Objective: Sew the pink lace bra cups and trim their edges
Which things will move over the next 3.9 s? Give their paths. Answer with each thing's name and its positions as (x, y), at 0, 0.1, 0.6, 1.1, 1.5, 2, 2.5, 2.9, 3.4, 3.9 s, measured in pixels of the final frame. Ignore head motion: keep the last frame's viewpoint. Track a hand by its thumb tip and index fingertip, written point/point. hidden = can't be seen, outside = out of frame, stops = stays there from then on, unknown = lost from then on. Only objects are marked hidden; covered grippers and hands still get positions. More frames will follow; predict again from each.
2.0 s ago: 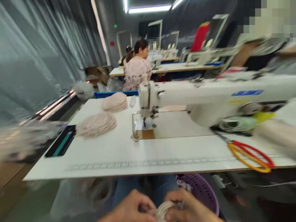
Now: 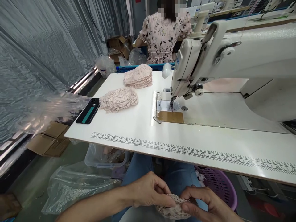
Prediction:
bunch of pink lace cup pieces: (173, 208) (173, 206) (179, 210) (180, 207) (184, 207) (183, 204) (182, 204) (180, 206) (178, 208) (179, 209)
left hand: (181, 205)/(171, 205) (182, 204)/(168, 203) (188, 208)/(181, 202) (190, 206)/(187, 203) (192, 207)/(189, 210) (186, 205)/(184, 206) (181, 211)/(180, 204) (175, 212)/(177, 206) (177, 221)/(180, 209) (183, 211)/(177, 213)
right hand: (178, 201)/(184, 211) (179, 203)/(183, 211) (181, 203)/(191, 213) (186, 205)/(195, 211) (186, 196)/(196, 207) (184, 198)/(190, 204) (180, 196)/(184, 204) (180, 195)/(186, 206) (178, 198)/(185, 209) (181, 199)/(188, 211)

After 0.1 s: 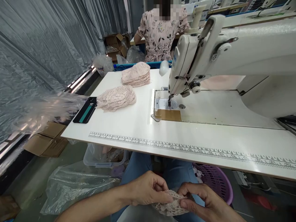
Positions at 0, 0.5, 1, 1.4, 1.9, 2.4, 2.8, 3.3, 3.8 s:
bunch of pink lace cup pieces: (171, 204) (176, 207) (178, 205) (181, 204) (181, 201) (179, 201) (177, 204) (175, 205) (177, 206)
left hand: (180, 202)/(166, 201) (185, 205)/(179, 199) (188, 203)/(184, 201) (189, 204)/(186, 207) (183, 203)/(181, 204) (178, 208)/(177, 202) (173, 209)/(175, 203) (174, 218)/(178, 207) (181, 209)/(175, 210)
right hand: (176, 201)/(181, 209) (178, 200)/(188, 210) (183, 202)/(193, 208) (184, 194)/(193, 204) (181, 196)/(188, 201) (177, 194)/(182, 201) (178, 193)/(184, 203) (176, 195)/(182, 206) (179, 196)/(186, 208)

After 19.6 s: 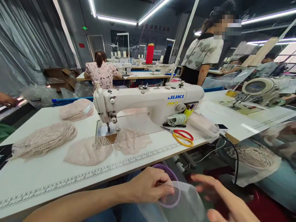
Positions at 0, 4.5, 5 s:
sheer pale mesh fabric piece: (181, 204) (137, 200) (129, 214)
left hand: (177, 191)/(174, 197) (152, 187)/(157, 197) (129, 205)/(132, 197)
right hand: (201, 212)/(192, 179) (152, 197)/(148, 157) (136, 190)/(146, 207)

